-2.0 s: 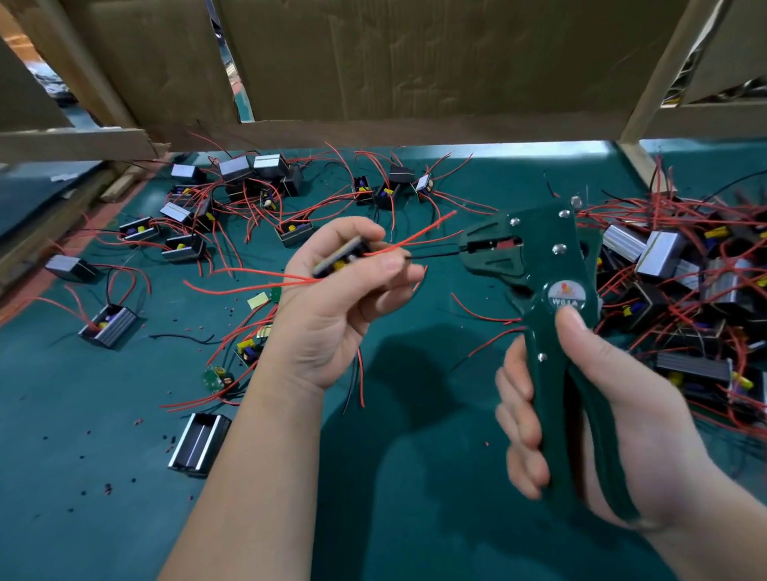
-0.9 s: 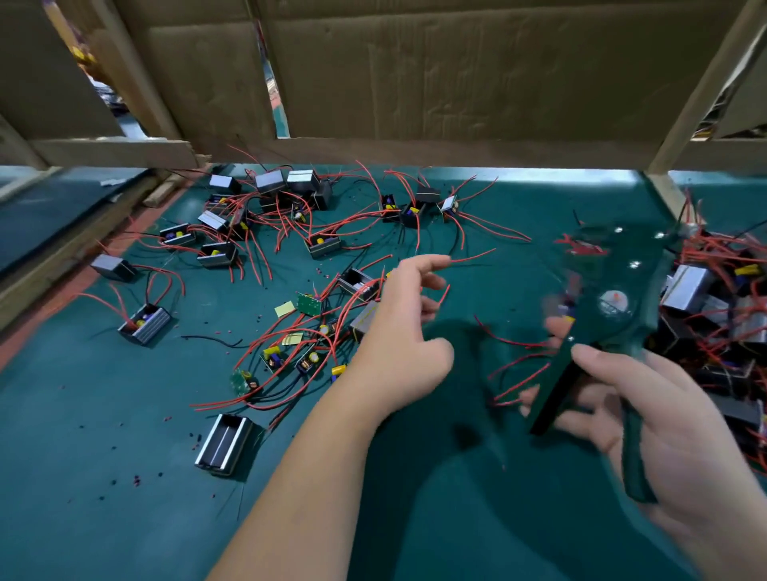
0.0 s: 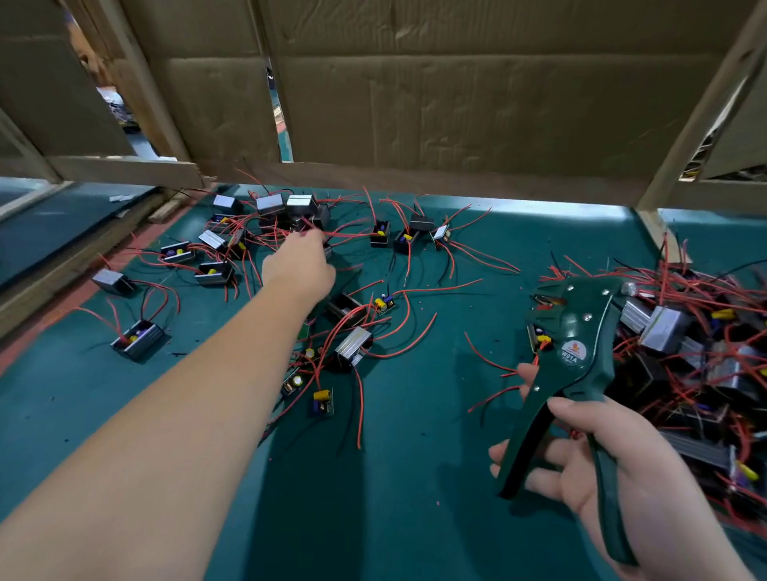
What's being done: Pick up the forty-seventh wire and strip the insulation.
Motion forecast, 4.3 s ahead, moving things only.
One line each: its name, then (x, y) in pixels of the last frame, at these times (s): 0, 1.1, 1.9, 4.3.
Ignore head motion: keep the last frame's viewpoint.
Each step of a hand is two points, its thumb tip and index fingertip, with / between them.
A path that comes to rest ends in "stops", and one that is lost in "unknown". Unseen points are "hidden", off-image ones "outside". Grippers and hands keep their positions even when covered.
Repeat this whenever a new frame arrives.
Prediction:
green wire stripper: (573, 371) (547, 373) (533, 397) (530, 413)
left hand: (326, 260)/(319, 235) (445, 322)/(468, 342) (412, 294)/(416, 298) (433, 299)/(436, 309)
right hand: (552, 421)/(513, 390) (566, 426)/(459, 368) (500, 421)/(437, 405) (510, 440)/(462, 451)

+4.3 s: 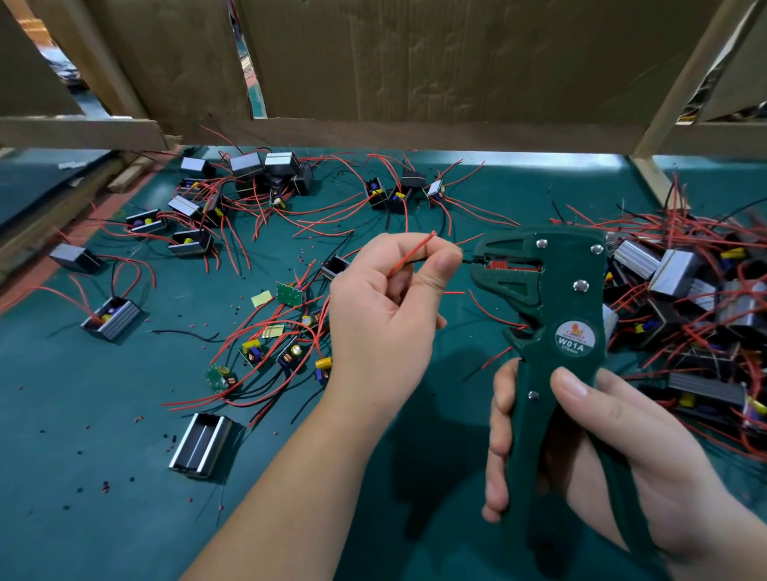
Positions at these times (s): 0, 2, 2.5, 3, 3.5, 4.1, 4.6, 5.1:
green wire stripper: (569, 359) (555, 358) (558, 355) (561, 351) (579, 327) (561, 323) (642, 310) (617, 306)
black module with red wires: hidden hidden hidden hidden (411, 332) (473, 334) (610, 263) hidden
left hand: (448, 247)/(453, 257) (448, 265)/(460, 271) (443, 260)/(449, 274) (441, 262)/(440, 249) (411, 251)/(429, 229) (468, 329)/(420, 339) (366, 261)/(378, 225) (407, 225)/(404, 210)
right hand: (555, 388)/(490, 407) (510, 390)/(486, 415) unknown

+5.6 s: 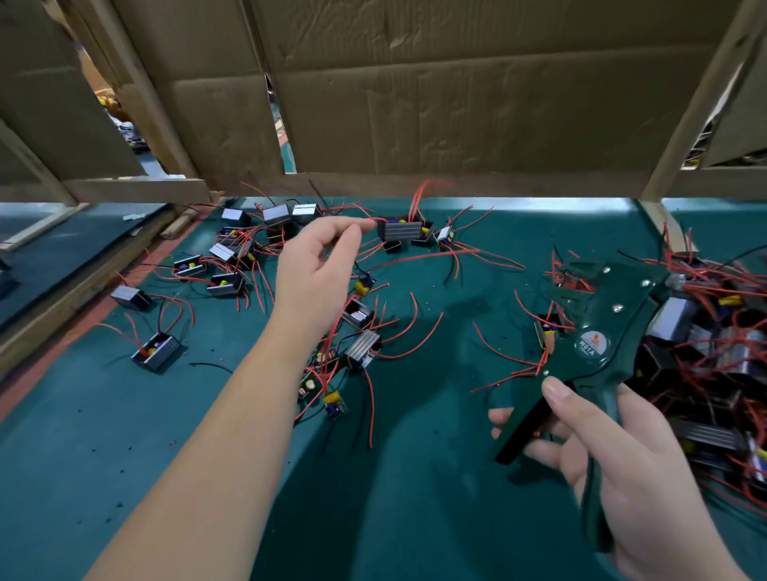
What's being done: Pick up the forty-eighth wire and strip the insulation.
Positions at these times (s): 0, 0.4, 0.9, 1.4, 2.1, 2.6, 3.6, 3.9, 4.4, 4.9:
green wire stripper: (587, 359) (580, 361) (565, 366) (569, 366) (574, 365) (581, 364) (584, 365) (583, 365) (597, 359) (594, 361)
black module with red wires: (401, 230) (440, 210) (486, 248) stops
black module with red wires: hidden hidden hidden hidden (362, 260) (370, 254) (424, 333) (427, 335) (351, 270) (295, 223)
black module with red wires: hidden hidden hidden hidden (345, 287) (345, 279) (426, 360) (426, 360) (426, 360) (349, 270)
small silver wired module: (222, 252) (222, 252) (222, 252) (248, 259) (316, 280) stops
black module with red wires: (225, 285) (225, 285) (225, 285) (247, 304) (298, 349) hidden hidden hidden hidden (276, 339)
left hand: (353, 227)/(375, 221) (397, 230)/(419, 202) (321, 271)/(294, 214) (272, 263)/(271, 271) (257, 214)/(316, 195) (244, 205)/(292, 178) (410, 292)/(410, 281) (439, 332)/(428, 325) (363, 275)/(357, 258) (303, 224)/(287, 214)
right hand: (536, 407)/(526, 372) (546, 403)/(523, 370) (534, 410)/(512, 380) (536, 406)/(517, 376) (545, 408)/(522, 380) (560, 409)/(527, 377) (551, 410)/(527, 366) (550, 414)/(520, 370) (565, 398)/(535, 353) (569, 400)/(538, 352)

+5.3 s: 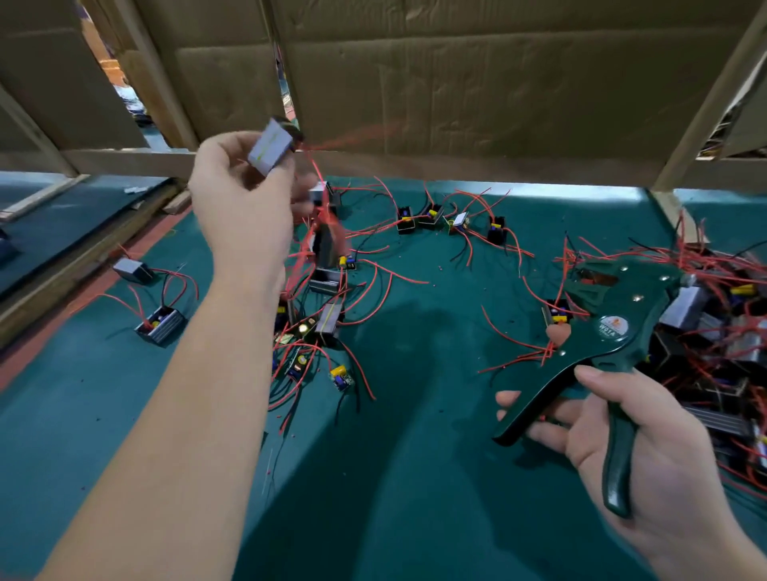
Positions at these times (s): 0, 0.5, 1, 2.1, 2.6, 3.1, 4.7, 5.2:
green wire stripper: (608, 343) (607, 342) (626, 341) (679, 334) (575, 355) (547, 379) (550, 362) (547, 373)
black module with red wires: (273, 146) (382, 287) (453, 386) hidden hidden hidden (389, 302) (398, 309)
black module with red wires: (326, 243) (369, 309) (369, 309) (369, 309) hidden hidden hidden hidden
left hand: (288, 166)/(269, 143) (378, 234)/(368, 194) (391, 284)/(420, 243) (513, 408)/(505, 416) (451, 291)/(471, 300) (446, 286)/(455, 297) (431, 285)/(437, 302) (453, 296)/(457, 303)
right hand: (587, 383)/(558, 336) (585, 380)/(551, 338) (608, 377)/(566, 327) (641, 353)/(602, 316) (586, 406)/(489, 364) (524, 409)/(475, 411) (578, 405)/(493, 382) unknown

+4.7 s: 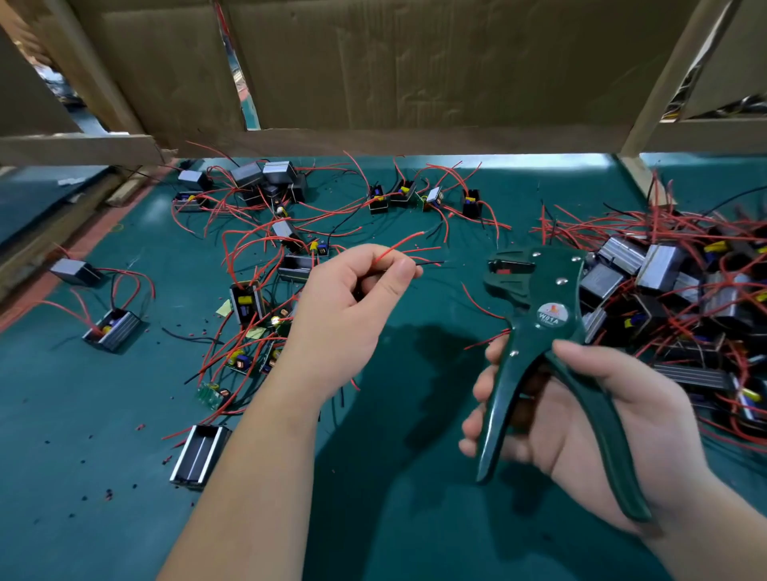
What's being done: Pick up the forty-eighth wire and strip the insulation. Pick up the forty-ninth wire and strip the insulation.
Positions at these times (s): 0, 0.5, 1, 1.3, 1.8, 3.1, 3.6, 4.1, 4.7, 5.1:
green wire stripper: (548, 333) (545, 345) (542, 358) (563, 346) (559, 328) hidden hidden hidden (599, 338) (575, 331)
black module with red wires: (367, 285) (377, 291) (375, 293) (372, 295) (366, 299) (592, 283) (592, 283) hidden hidden hidden
black module with red wires: hidden hidden hidden hidden hidden hidden hidden hidden (465, 308) (368, 212)
left hand: (412, 261)/(420, 280) (437, 271)/(442, 278) (443, 272)/(445, 281) (426, 267)/(452, 270) (318, 218)/(315, 277) unknown

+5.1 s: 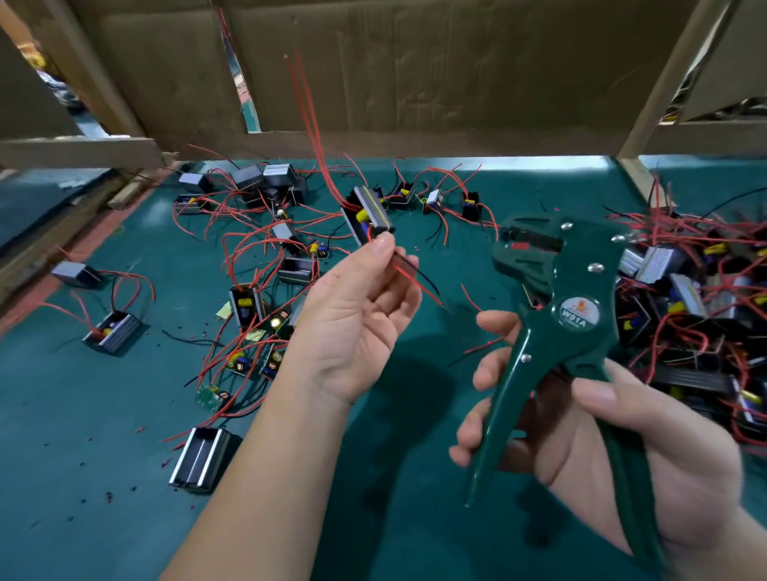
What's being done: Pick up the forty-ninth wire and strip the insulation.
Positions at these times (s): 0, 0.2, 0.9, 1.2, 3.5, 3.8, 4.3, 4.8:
green wire stripper: (573, 335) (547, 337) (560, 365) (557, 364) (564, 343) (553, 342) (668, 278) (570, 323)
black module with red wires: (368, 216) (369, 211) (334, 274) (332, 271) (350, 279) (449, 350) (576, 301) hidden
ribbed metal wired module: (302, 315) (302, 315) (302, 315) (302, 315) (302, 315) (302, 315) (311, 291) (318, 271)
left hand: (389, 244)/(398, 251) (397, 241)/(402, 249) (436, 271)/(405, 273) (434, 271)/(403, 273) (428, 260)/(409, 272) (431, 305)/(431, 305) (356, 298)/(337, 263) (340, 264)/(315, 212)
right hand: (512, 414)/(549, 371) (535, 400)/(447, 342) (539, 406)/(476, 381) (540, 410)/(478, 388) (574, 363)/(488, 367) (555, 323)/(446, 319) (601, 312)/(589, 284) (539, 376)/(509, 314)

